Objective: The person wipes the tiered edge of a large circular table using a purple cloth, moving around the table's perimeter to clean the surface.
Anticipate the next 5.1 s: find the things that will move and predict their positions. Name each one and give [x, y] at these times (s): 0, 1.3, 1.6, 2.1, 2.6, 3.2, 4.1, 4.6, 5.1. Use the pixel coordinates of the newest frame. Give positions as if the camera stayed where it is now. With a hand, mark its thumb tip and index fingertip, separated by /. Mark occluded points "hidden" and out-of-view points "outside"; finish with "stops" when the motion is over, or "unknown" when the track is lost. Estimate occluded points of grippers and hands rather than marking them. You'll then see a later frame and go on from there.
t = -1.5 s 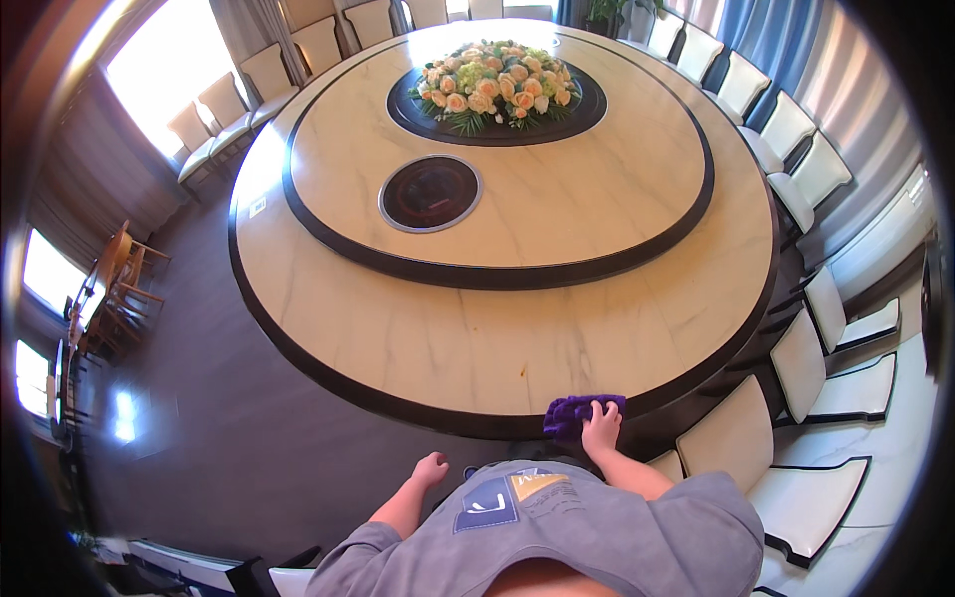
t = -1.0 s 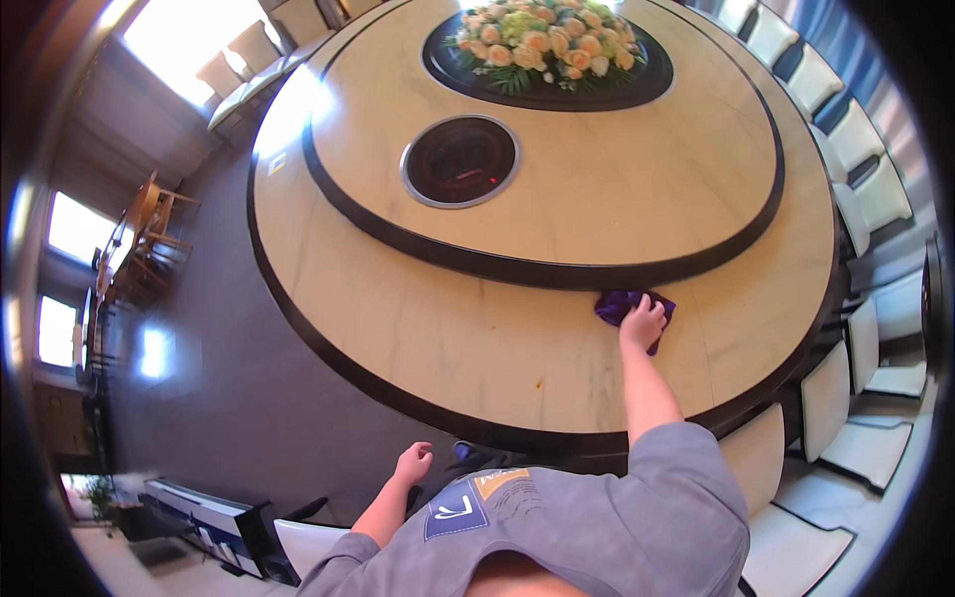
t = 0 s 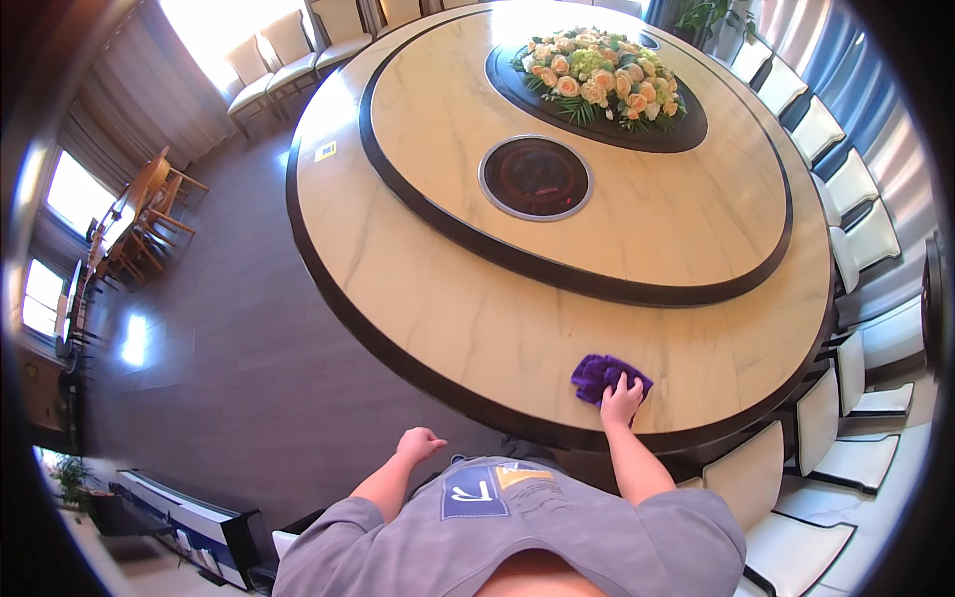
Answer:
purple cloth: [609, 381] [536, 395] [572, 329] [542, 347] [467, 384] [504, 295] [422, 358] [473, 342] [539, 323]
left hand: [444, 444]/[436, 449] [515, 432]/[532, 401] [563, 362]/[572, 327] [527, 375]/[538, 347] [451, 419]/[461, 388] [491, 322]/[501, 289] [400, 392]/[414, 361] [446, 369]/[469, 343] [501, 339]/[525, 315]
right hand: [610, 386]/[624, 372] [536, 402]/[545, 390] [576, 341]/[592, 327] [536, 385]/[552, 354] [455, 423]/[474, 393] [492, 323]/[512, 294] unknown

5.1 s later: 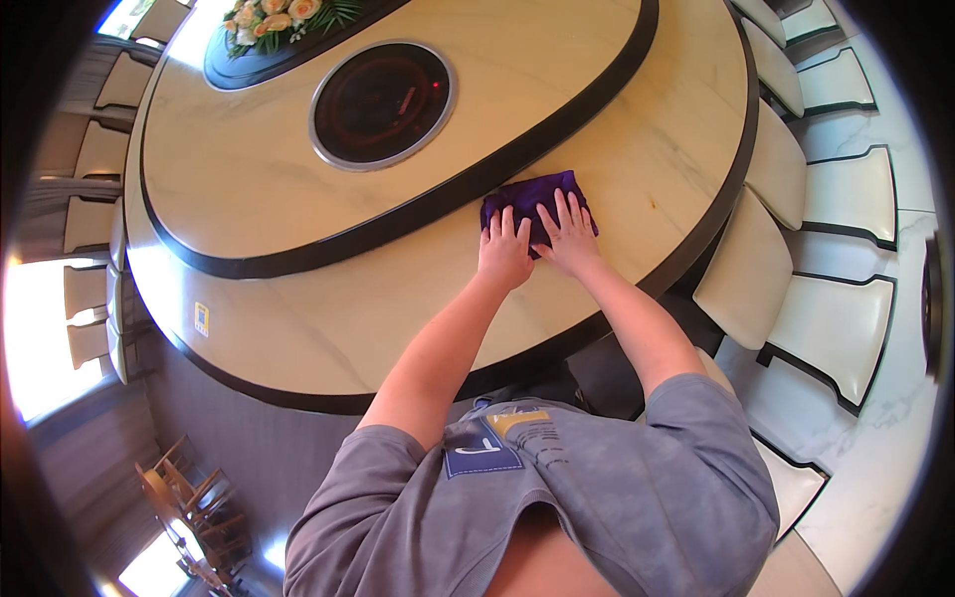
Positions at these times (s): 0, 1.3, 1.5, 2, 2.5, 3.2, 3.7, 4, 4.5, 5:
purple cloth: [537, 210] [432, 250] [430, 252] [364, 366] [349, 333] [316, 317] [305, 373] [293, 331] [278, 289] [263, 354]
left hand: [526, 259]/[520, 219] [439, 288]/[428, 252] [429, 297]/[418, 266] [373, 403]/[362, 374] [351, 367]/[345, 338] [319, 351]/[314, 320] [308, 401]/[305, 373] [293, 360]/[292, 334] [279, 323]/[276, 293] [269, 387]/[264, 357]
right hand: [534, 250]/[536, 207] [452, 269]/[444, 238] [445, 276]/[440, 243] [379, 390]/[374, 359] [361, 356]/[357, 324] [323, 347]/[324, 310] [310, 399]/[312, 368] [297, 362]/[302, 327] [280, 322]/[286, 284] unknown

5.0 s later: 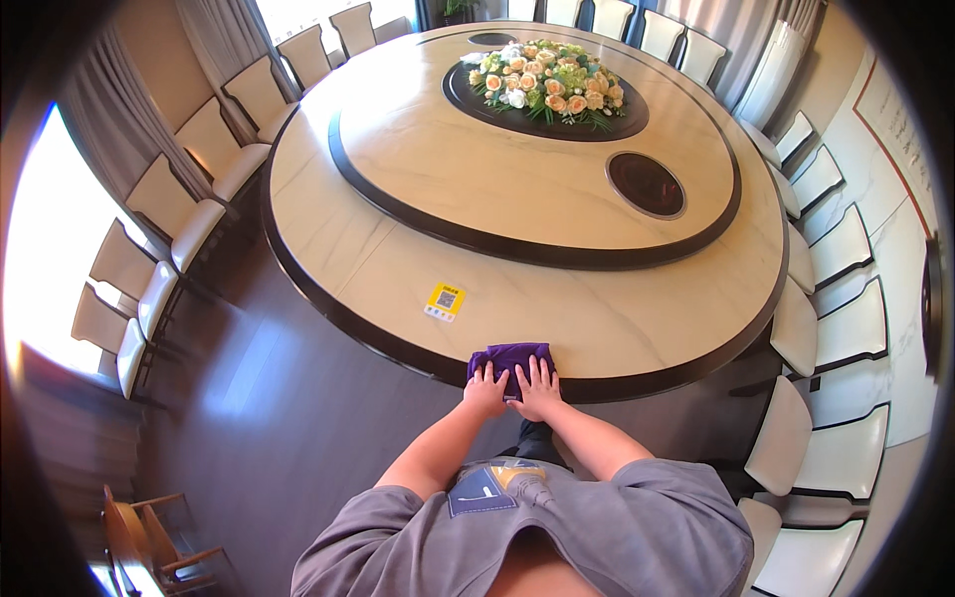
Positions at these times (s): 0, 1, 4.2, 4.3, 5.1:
purple cloth: [512, 366] [500, 294] [419, 268] [401, 261] [367, 290]
left hand: [506, 407]/[506, 371] [498, 322]/[499, 294] [410, 287]/[417, 262] [400, 302]/[411, 276] [350, 319]/[361, 288]

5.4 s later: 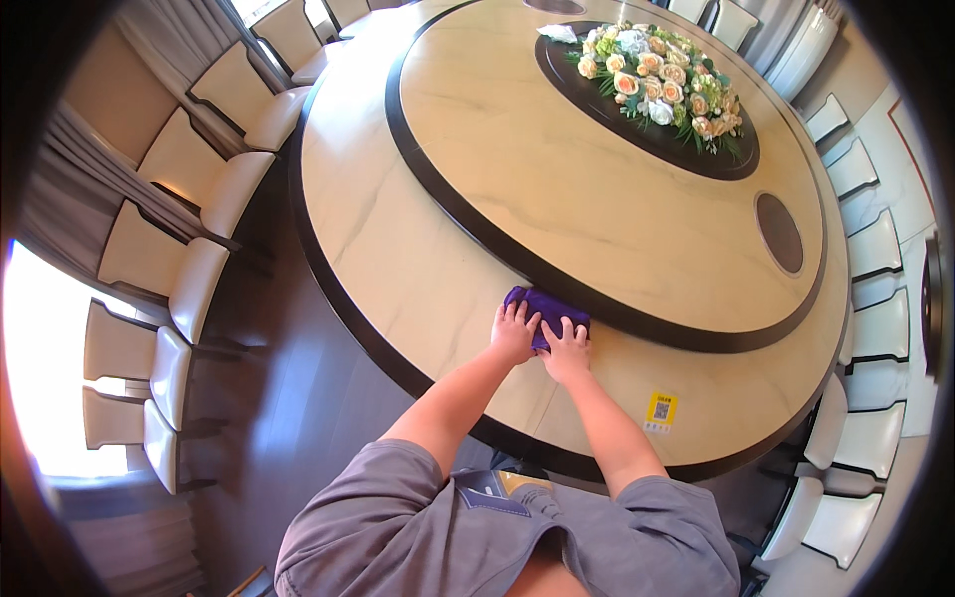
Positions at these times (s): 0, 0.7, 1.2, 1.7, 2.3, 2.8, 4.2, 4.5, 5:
purple cloth: [546, 316] [481, 389] [486, 347] [496, 284] [410, 346] [445, 291] [387, 270] [430, 221] [398, 229]
left hand: [536, 355]/[537, 315] [455, 418]/[471, 391] [462, 379]/[480, 345] [472, 310]/[487, 282] [381, 368]/[403, 345] [415, 309]/[438, 287] [360, 283]/[383, 265] [401, 231]/[422, 216] [370, 238]/[393, 224]
right hand: [542, 355]/[546, 325] [476, 421]/[480, 398] [479, 373]/[487, 352] [485, 308]/[495, 290] [401, 371]/[408, 352] [433, 313]/[443, 294] [374, 286]/[385, 271] [414, 235]/[425, 222] [387, 246]/[398, 231]

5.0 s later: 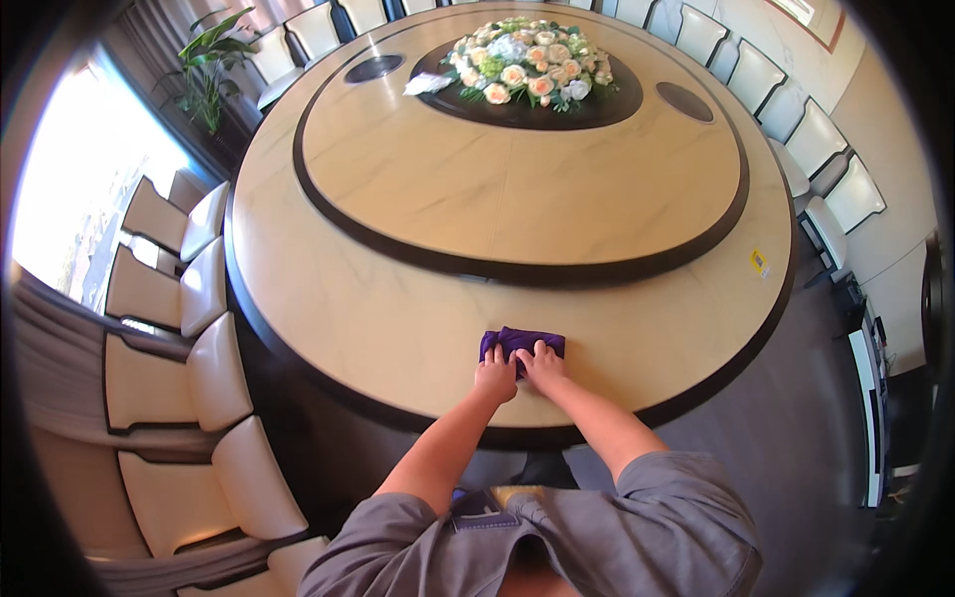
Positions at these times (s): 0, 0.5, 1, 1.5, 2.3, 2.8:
purple cloth: [521, 349] [483, 411] [479, 307] [468, 341] [418, 320] [411, 293]
left hand: [510, 379]/[511, 349] [470, 446]/[475, 413] [468, 337]/[470, 310] [443, 368]/[452, 340] [396, 350]/[406, 317] [384, 320]/[400, 291]
right hand: [524, 371]/[520, 351] [491, 430]/[485, 415] [483, 329]/[478, 312] [458, 355]/[455, 346] [409, 349]/[411, 326] [389, 325]/[403, 298]

